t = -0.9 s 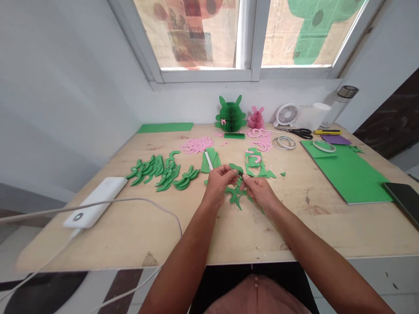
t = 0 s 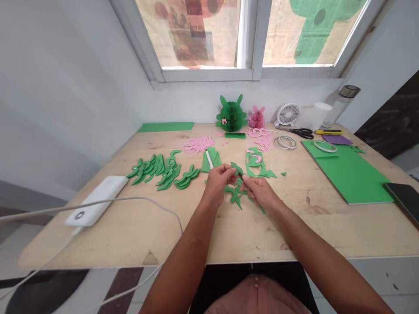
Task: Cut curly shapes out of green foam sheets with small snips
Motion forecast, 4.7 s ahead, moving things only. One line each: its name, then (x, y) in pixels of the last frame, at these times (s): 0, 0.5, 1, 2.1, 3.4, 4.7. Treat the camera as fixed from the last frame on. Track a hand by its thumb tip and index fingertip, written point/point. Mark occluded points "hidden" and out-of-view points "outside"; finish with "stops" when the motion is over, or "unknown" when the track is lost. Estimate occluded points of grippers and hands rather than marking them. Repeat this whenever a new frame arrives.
small blue-handled snips: (244, 181) (244, 181) (244, 181) (245, 182) (257, 175) (258, 174)
right hand: (241, 174)/(242, 191) (241, 174)/(242, 191) (241, 174)/(241, 191) (240, 175)/(242, 191) (245, 177)/(249, 181) (244, 176)/(250, 180)

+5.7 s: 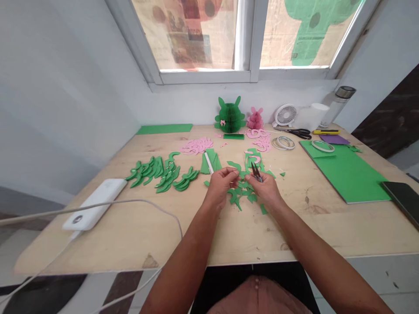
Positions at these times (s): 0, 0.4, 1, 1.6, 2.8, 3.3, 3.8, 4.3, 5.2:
small blue-handled snips: (257, 174) (260, 172) (259, 172) (260, 171) (261, 172) (264, 171) (268, 170) (260, 171) (259, 171)
curly green foam cutout: (237, 168) (236, 168) (237, 168) (238, 172) (236, 176) (237, 171) (241, 167) (232, 167) (181, 170)
left hand: (242, 173)/(238, 174) (241, 171)/(237, 174) (239, 170)/(236, 173) (237, 169)/(235, 168) (236, 170)/(232, 168) (232, 167)/(229, 173) (242, 169)/(241, 176) (234, 168)/(231, 170) (180, 177)/(176, 181)
right hand: (244, 176)/(250, 181) (247, 173)/(252, 177) (246, 174)/(255, 180) (247, 174)/(253, 177) (248, 173)/(257, 181) (252, 170)/(257, 176) (255, 169)/(259, 175) (249, 173)/(251, 177) (249, 173)/(249, 177)

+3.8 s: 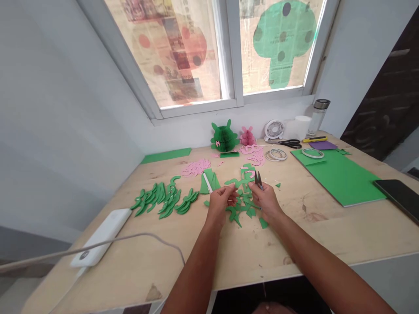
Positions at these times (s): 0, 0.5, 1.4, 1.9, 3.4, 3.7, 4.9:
small blue-handled snips: (259, 182) (251, 185) (251, 184) (250, 183) (254, 181) (255, 180) (277, 174)
curly green foam cutout: (234, 182) (227, 184) (181, 193) (189, 192) hidden hidden hidden
curved green foam offcut: hidden hidden (213, 200) (213, 200) (222, 192) (223, 199) (223, 211)
left hand: (235, 185)/(236, 191) (229, 184)/(227, 187) (180, 200)/(176, 204) (185, 198)/(188, 196) (221, 203)/(219, 202) (216, 208)/(217, 207) (217, 216)/(221, 216)
right hand: (247, 183)/(253, 188) (241, 187)/(245, 191) (243, 188)/(245, 191) (243, 186)/(244, 190) (246, 184)/(245, 188) (247, 183)/(246, 187) (267, 172)/(265, 174)

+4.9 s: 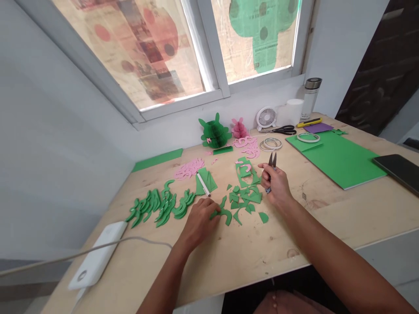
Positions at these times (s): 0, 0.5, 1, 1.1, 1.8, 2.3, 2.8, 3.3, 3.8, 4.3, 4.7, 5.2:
small blue-handled snips: (272, 167) (268, 168) (265, 169) (265, 170) (266, 166) (262, 170) (260, 160) (265, 161) (267, 166) stops
left hand: (215, 216)/(220, 216) (205, 195)/(204, 193) (208, 193)/(207, 189) (208, 193)/(207, 189) (194, 197)/(196, 194) (206, 202)/(209, 200) (205, 201)/(208, 200) (204, 201)/(208, 198) (195, 197)/(198, 192) (156, 211)/(159, 206) (147, 212)/(141, 205) (157, 197)/(152, 195)
right hand: (262, 165)/(260, 167) (259, 167)/(256, 170) (255, 169)/(255, 171) (255, 169)/(255, 171) (257, 170)/(259, 166) (256, 173)/(257, 169) (261, 166)/(260, 160) (265, 161)/(267, 153) (229, 210)/(221, 206) (230, 215)/(220, 212) (230, 214)/(223, 212) (231, 214)/(223, 212)

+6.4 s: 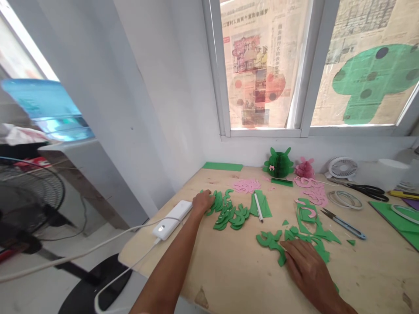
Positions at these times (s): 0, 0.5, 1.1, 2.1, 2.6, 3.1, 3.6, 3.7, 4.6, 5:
bunch of curly green foam shapes: (215, 201) (218, 200) (221, 204) (213, 206) (211, 206) (209, 206) (208, 206) (207, 207) (264, 246) (271, 247)
small green foam rectangle: hidden hidden hidden hidden hidden hidden (209, 201) (208, 201) (245, 231) (248, 232)
left hand: (212, 198)/(211, 194) (218, 201)/(217, 196) (221, 203)/(218, 192) (221, 197)/(216, 191) unknown

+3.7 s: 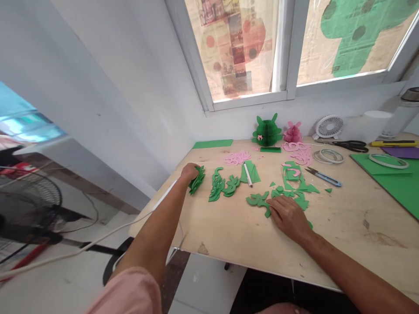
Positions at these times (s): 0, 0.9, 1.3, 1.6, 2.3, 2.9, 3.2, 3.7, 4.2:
bunch of curly green foam shapes: (196, 181) (245, 204) stops
small green foam rectangle: (200, 176) (235, 196) (236, 197) (235, 194) (271, 196) (267, 202) (272, 194) stops
left hand: (200, 175)/(201, 170) (242, 191)/(245, 188) (239, 185)/(238, 189) (237, 179)/(236, 183) (276, 187)/(273, 194) (264, 185)/(260, 181) (272, 183)/(266, 179) (268, 189)/(262, 182) (272, 190)/(265, 181)
right hand: (272, 206)/(267, 206) (272, 206)/(268, 205) (272, 206)/(268, 206) (272, 206)/(267, 205) (272, 202)/(269, 205) (272, 203)/(268, 191) (274, 200)/(268, 197) (277, 196)/(272, 188) (277, 197)/(272, 188)

